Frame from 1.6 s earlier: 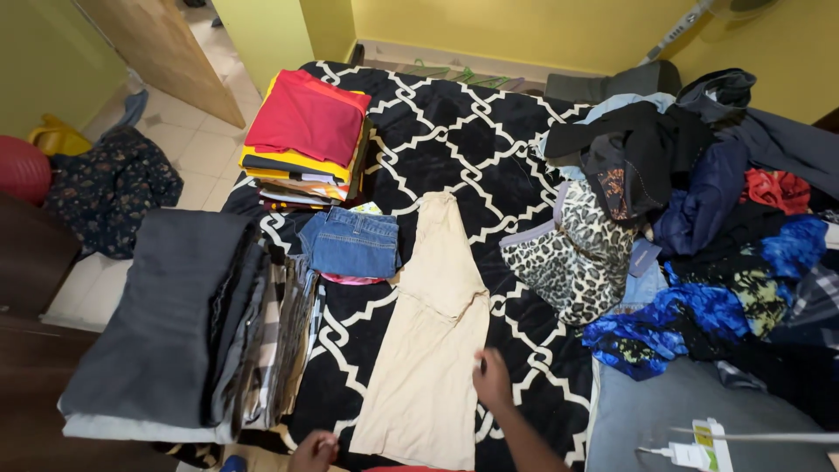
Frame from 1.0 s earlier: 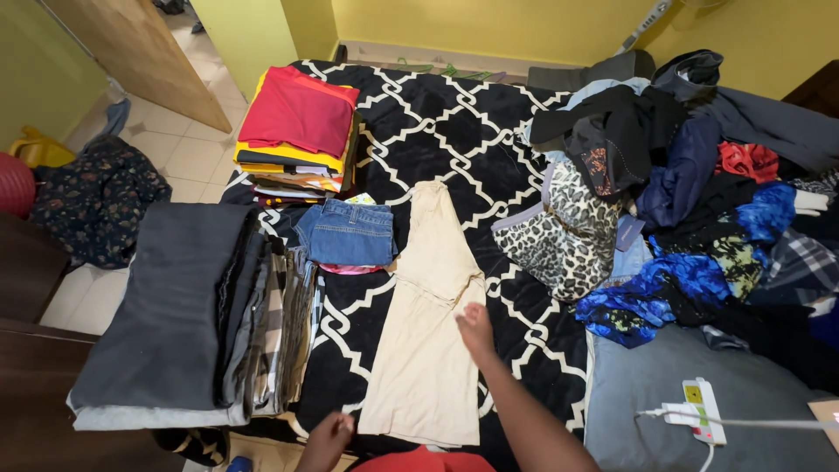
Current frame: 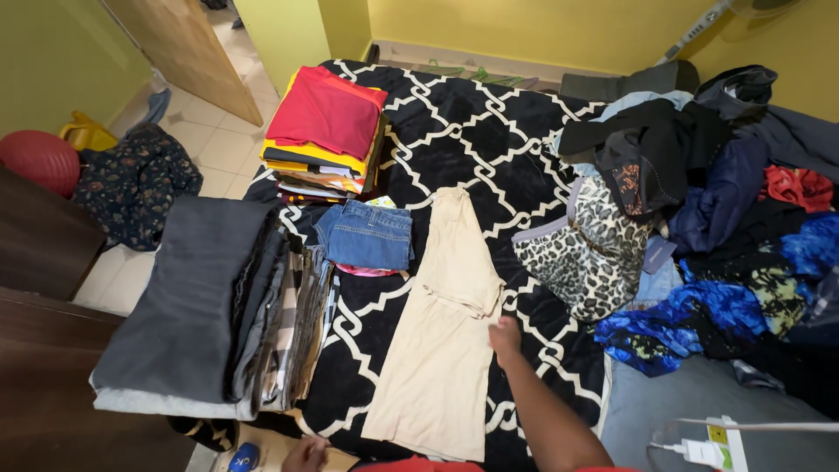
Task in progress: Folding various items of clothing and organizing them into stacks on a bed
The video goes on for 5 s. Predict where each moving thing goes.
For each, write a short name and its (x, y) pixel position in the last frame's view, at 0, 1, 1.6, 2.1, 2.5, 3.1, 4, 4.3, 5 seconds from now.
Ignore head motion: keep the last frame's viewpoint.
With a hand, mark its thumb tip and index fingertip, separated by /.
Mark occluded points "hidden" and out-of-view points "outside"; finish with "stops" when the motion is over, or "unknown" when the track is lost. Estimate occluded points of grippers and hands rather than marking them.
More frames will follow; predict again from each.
cream T-shirt: (440, 325) (450, 323) (453, 294) (454, 289) (454, 288) (445, 358) (460, 301) (461, 301) (447, 340)
left hand: (322, 441)/(328, 445) (410, 417)/(414, 411) (411, 309)/(431, 331) (398, 350)/(385, 336) (412, 343)/(402, 336) (396, 420)/(392, 413) (416, 325)/(404, 319) (428, 319)/(412, 319) (410, 365)/(416, 364)
right hand: (493, 326)/(498, 319) (456, 420)/(465, 399) (492, 327)/(488, 332) (481, 368)/(493, 366) (473, 362)/(486, 362) (481, 446)/(487, 442) (502, 348)/(504, 346) (484, 351)/(486, 360) (482, 376)/(477, 363)

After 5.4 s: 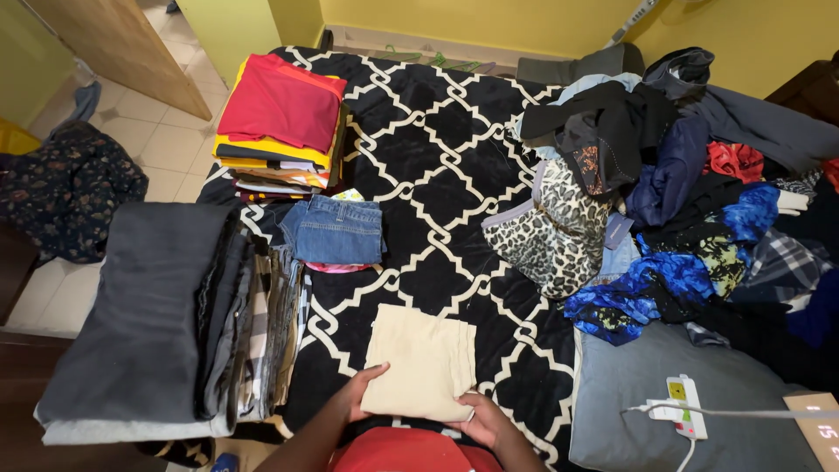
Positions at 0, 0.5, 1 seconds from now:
left hand: (388, 365)/(405, 373) (362, 348)/(391, 363) (399, 368)/(408, 372)

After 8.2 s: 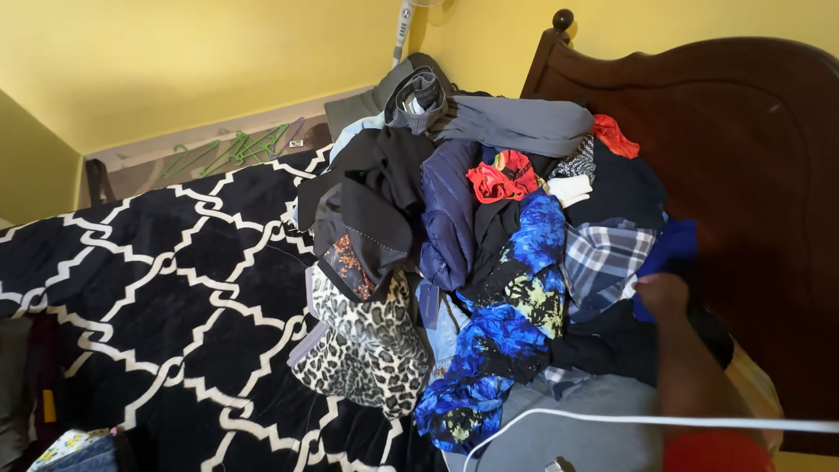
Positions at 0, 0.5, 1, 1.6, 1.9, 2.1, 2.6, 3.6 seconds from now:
blue T-shirt with white logo: (669, 260) (715, 185) outside outside outside outside outside outside
right hand: (637, 282)/(642, 284) (773, 151)/(809, 157) outside outside outside outside outside outside

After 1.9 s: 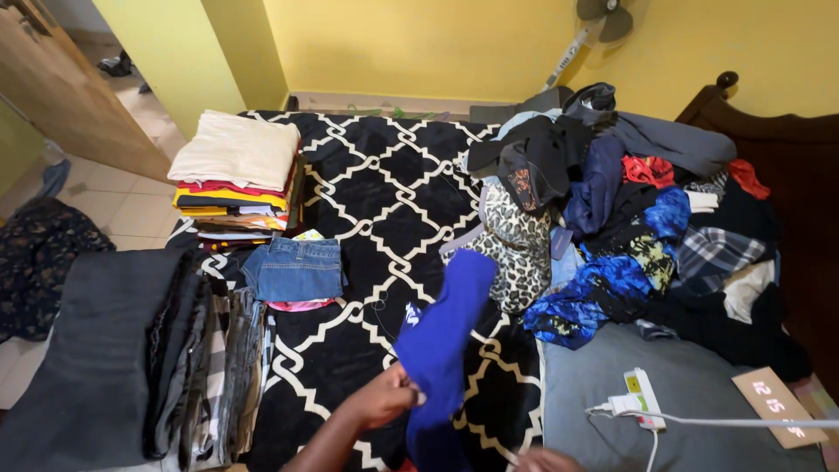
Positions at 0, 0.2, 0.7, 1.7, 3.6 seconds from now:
blue T-shirt with white logo: (439, 354) (447, 387) (402, 376) (430, 395) (438, 355)
left hand: (421, 396)/(424, 381) (431, 411)/(450, 381) (389, 352)/(391, 348) (380, 361)/(384, 325) (236, 378)/(275, 374)
right hand: (531, 432)/(506, 430) (489, 368)/(463, 355) (411, 360)/(399, 344) (447, 365)/(439, 348) (694, 272)/(721, 262)

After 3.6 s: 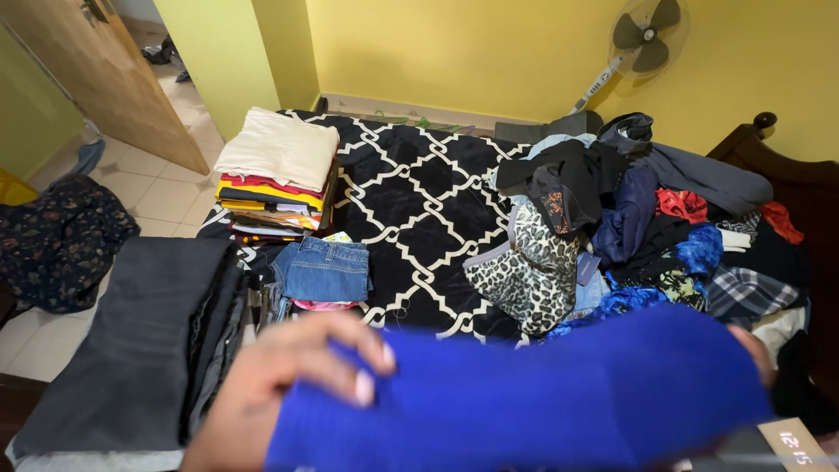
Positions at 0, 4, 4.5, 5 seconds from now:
blue T-shirt with white logo: (518, 393) (435, 336) (427, 328) (427, 349)
right hand: (770, 334)/(801, 329) (496, 290)/(498, 297) (420, 316)/(419, 295) (455, 415)/(459, 406)

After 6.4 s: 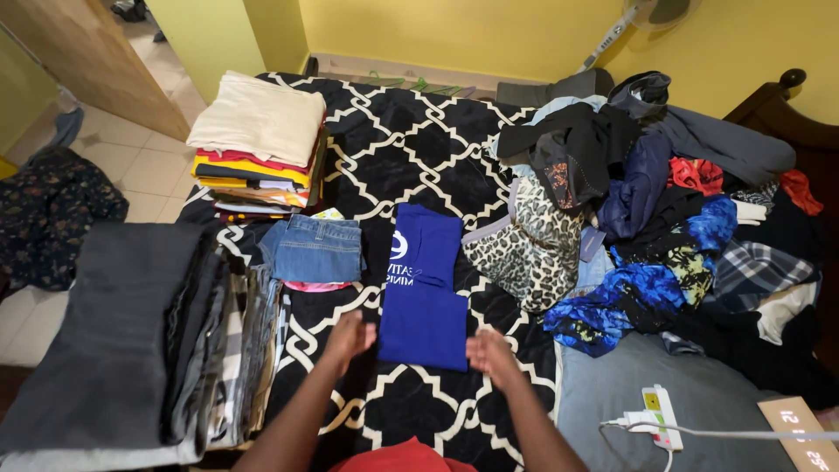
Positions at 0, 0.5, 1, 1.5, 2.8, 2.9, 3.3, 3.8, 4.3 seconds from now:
blue T-shirt with white logo: (423, 288) (427, 291) (427, 298) (416, 350) (428, 305) (426, 304) (421, 303) (421, 299) (419, 307)
left hand: (357, 313)/(361, 313) (386, 361)/(381, 365) (389, 365)/(381, 374) (379, 408)/(365, 417) (406, 297)/(390, 284) (409, 294)/(393, 286) (413, 282)/(401, 279) (407, 279)/(401, 276) (386, 305)/(383, 312)
right hand: (484, 331)/(476, 333) (459, 359)/(464, 356) (463, 366)/(473, 368) (465, 415)/(480, 417) (445, 310)/(453, 300) (444, 309)/(452, 298) (439, 316)/(440, 295) (445, 311)/(446, 288) (440, 320)/(441, 316)

